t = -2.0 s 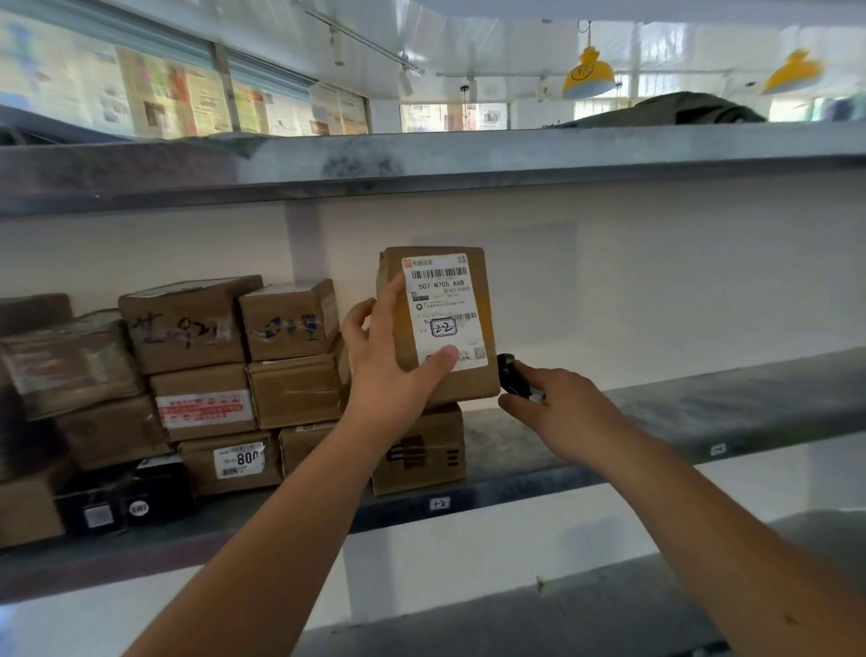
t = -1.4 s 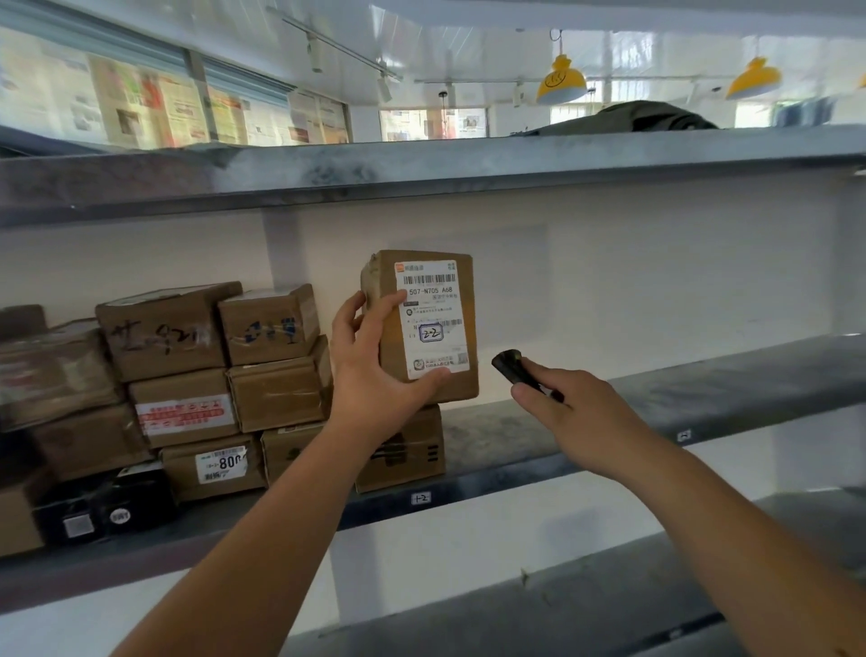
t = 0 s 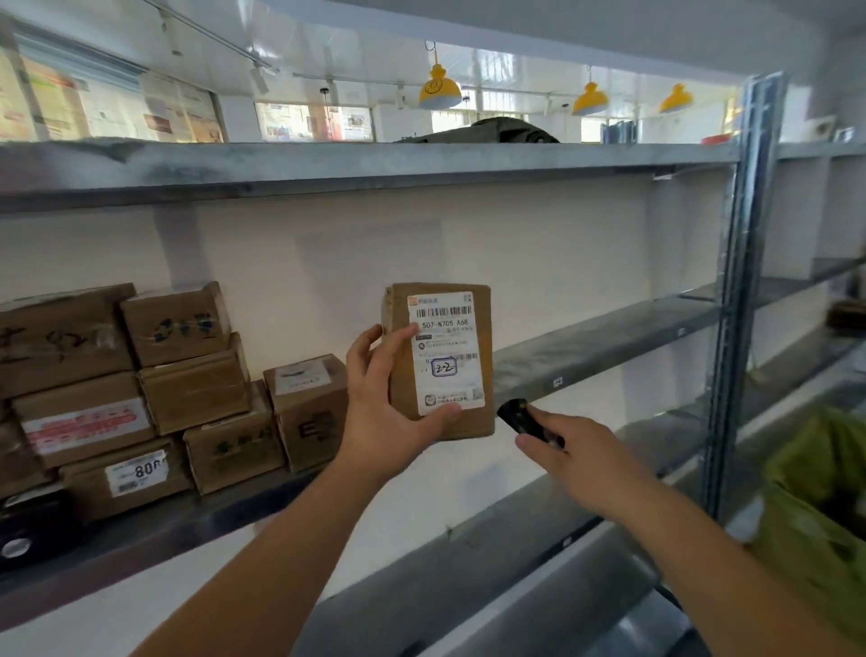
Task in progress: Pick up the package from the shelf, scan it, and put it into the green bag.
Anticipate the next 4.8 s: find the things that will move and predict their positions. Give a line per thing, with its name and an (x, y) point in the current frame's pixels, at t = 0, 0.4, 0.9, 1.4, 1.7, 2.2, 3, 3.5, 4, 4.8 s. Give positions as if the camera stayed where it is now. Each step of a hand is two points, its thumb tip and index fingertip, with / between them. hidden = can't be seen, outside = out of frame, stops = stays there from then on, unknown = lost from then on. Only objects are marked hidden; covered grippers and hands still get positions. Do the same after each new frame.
black handheld barcode scanner: (524, 421) (661, 540) (822, 639) outside outside outside outside outside outside (818, 483)
cardboard box with label marked 2-2: (438, 360) (580, 483) (743, 555) outside outside outside outside outside outside outside
left hand: (459, 411)/(418, 331) (596, 544)/(556, 448) (753, 605)/(701, 510) outside/(834, 503) outside/(853, 463) outside/(856, 454) outside/(847, 496) outside/(839, 497) outside/(840, 500) (790, 494)/(736, 463)
right hand: (517, 430)/(514, 406) (647, 562)/(641, 524) (814, 653)/(833, 614) outside outside outside outside outside outside (824, 487)/(810, 471)

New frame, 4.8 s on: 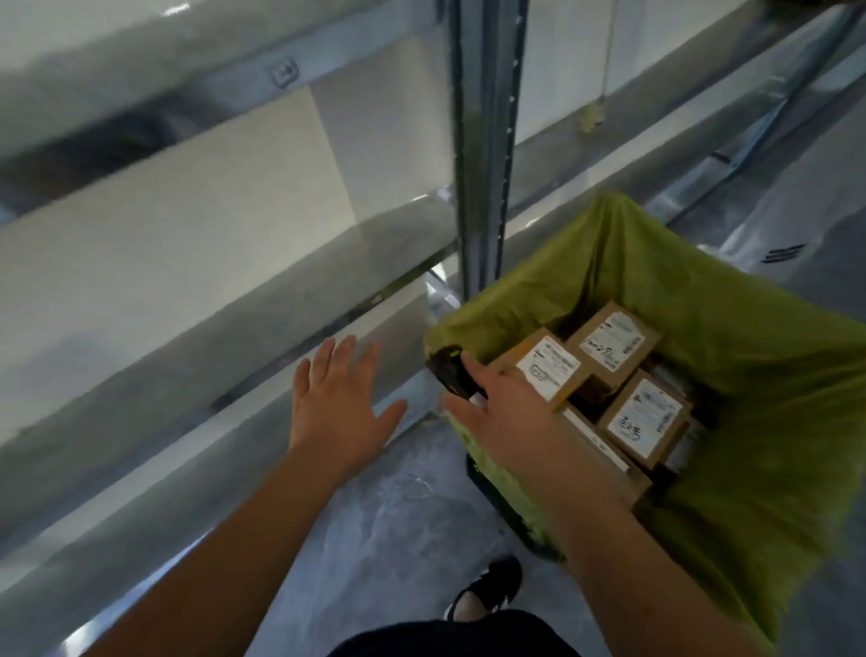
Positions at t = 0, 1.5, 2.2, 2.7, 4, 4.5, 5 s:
black handheld barcode scanner: (455, 373) hidden outside outside hidden hidden outside

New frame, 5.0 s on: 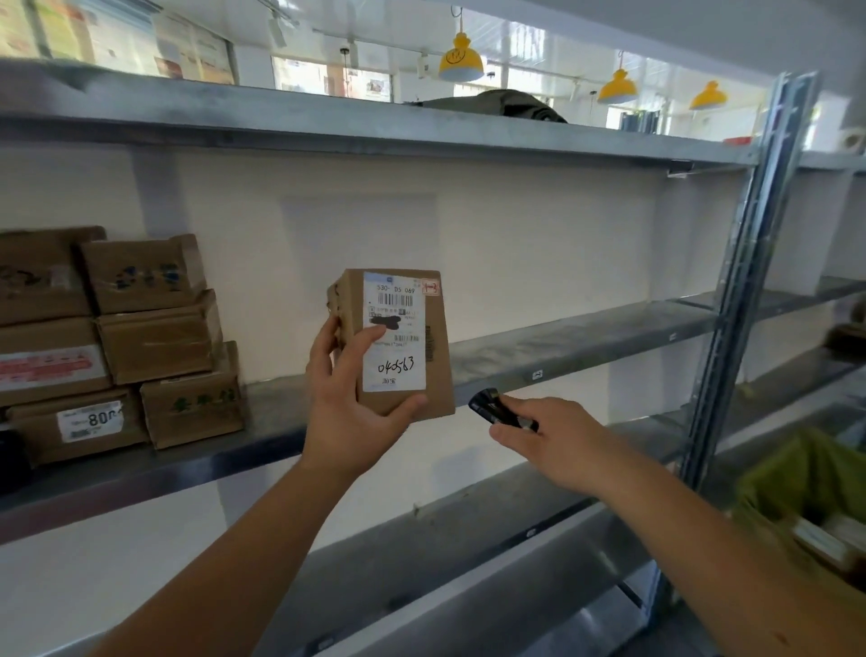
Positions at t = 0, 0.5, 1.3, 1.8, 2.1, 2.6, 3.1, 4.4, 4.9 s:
black handheld barcode scanner: (497, 410) (674, 515) outside outside outside outside outside outside outside
cardboard box with label marked 040563: (392, 344) (614, 460) outside outside outside outside outside hidden hidden
left hand: (425, 405)/(387, 333) (636, 528)/(596, 444) outside outside outside outside outside outside outside
right hand: (493, 421)/(489, 400) (663, 525)/(656, 509) outside outside outside outside outside outside/(726, 639) outside/(505, 626)

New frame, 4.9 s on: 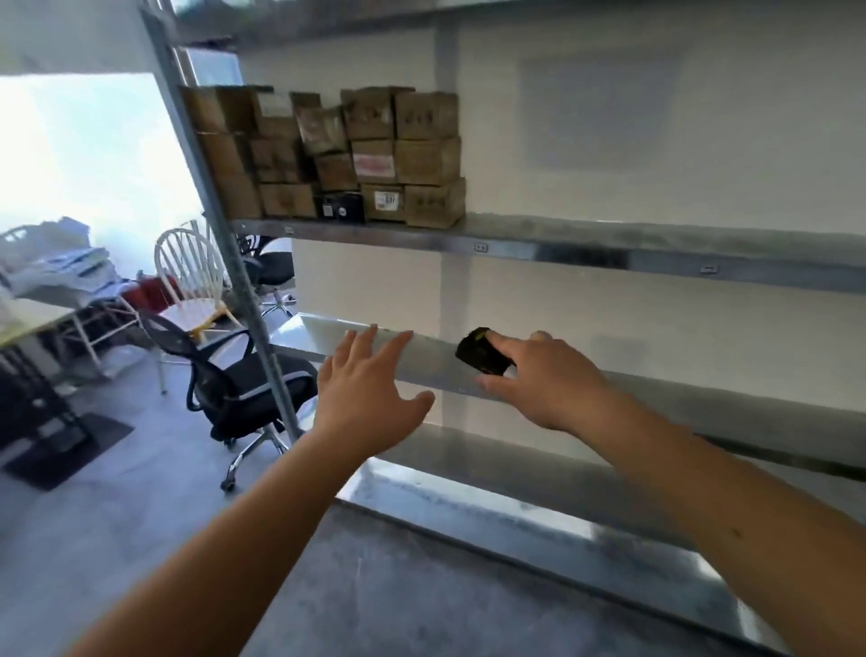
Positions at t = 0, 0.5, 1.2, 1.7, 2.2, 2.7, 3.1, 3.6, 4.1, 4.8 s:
black handheld barcode scanner: (483, 352) (460, 203) (451, 116) (473, 119) (473, 114) (488, 108) (538, 126) (577, 194) (581, 238) (603, 255)
small cardboard box with label marked 0555: (426, 115) (426, 115) (426, 115) (430, 110) (438, 112) (446, 79) (494, 95) (545, 161) (538, 179) (549, 209)
left hand: (432, 387)/(405, 322) (420, 226)/(401, 176) (427, 127)/(416, 87) (428, 98)/(423, 70) (435, 89)/(433, 95) (455, 104)/(433, 29) (502, 128)/(479, 42) (556, 207)/(541, 121) (550, 222)/(535, 141) (551, 250)/(541, 165)
right hand: (478, 372)/(483, 328) (453, 216)/(458, 192) (443, 127)/(449, 111) (462, 129)/(477, 115) (461, 123)/(477, 110) (475, 118)/(488, 98) (524, 134)/(538, 119) (565, 196)/(570, 200) (574, 243)/(579, 236) (586, 257)/(609, 248)

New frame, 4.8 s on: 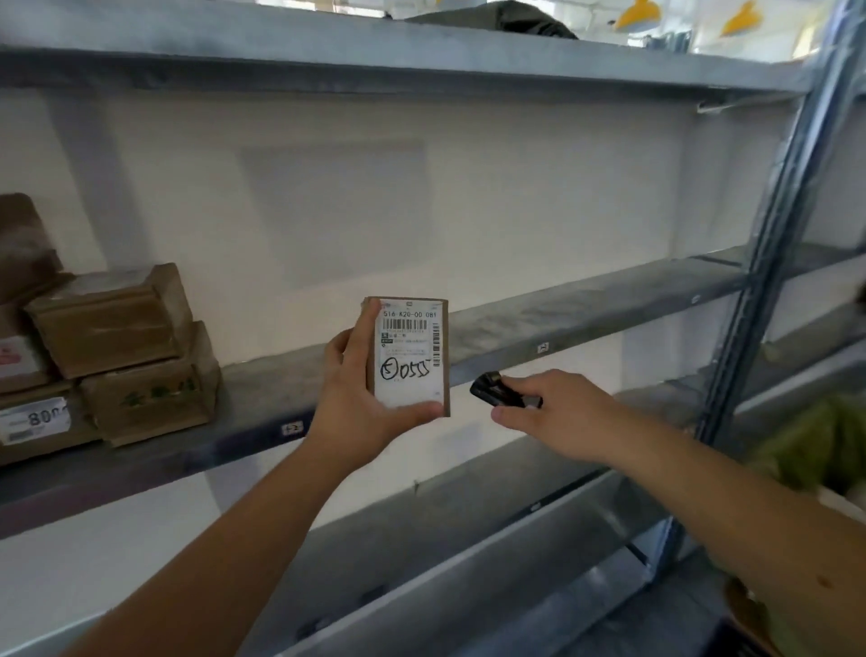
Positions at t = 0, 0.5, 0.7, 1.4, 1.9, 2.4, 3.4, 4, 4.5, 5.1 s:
black handheld barcode scanner: (498, 392) (635, 549) (732, 650) outside outside outside outside outside outside outside
small cardboard box with label marked 0555: (407, 356) (559, 505) (640, 552) outside outside outside outside outside outside outside
left hand: (445, 417)/(375, 301) (585, 578)/(539, 438) (671, 624)/(632, 493) outside outside outside outside outside outside outside/(848, 563)
right hand: (489, 407)/(489, 375) (618, 560)/(629, 523) outside/(728, 629) outside outside outside outside outside outside outside

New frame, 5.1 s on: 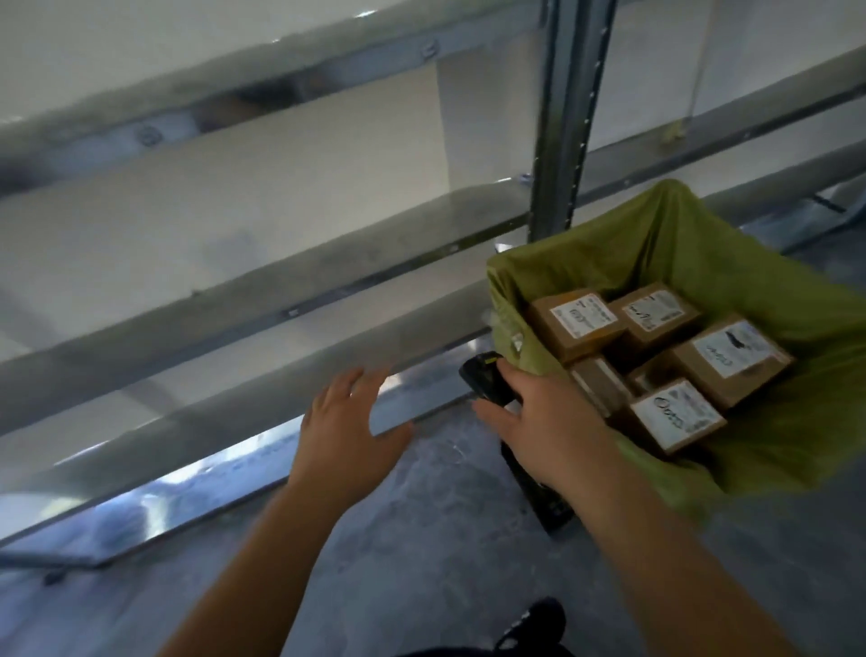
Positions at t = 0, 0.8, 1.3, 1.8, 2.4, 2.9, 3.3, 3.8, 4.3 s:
black handheld barcode scanner: (489, 381) outside outside outside outside outside outside outside outside
left hand: (410, 420)/(384, 360) outside outside outside outside outside outside outside outside
right hand: (477, 394)/(500, 351) outside outside outside outside outside outside outside outside

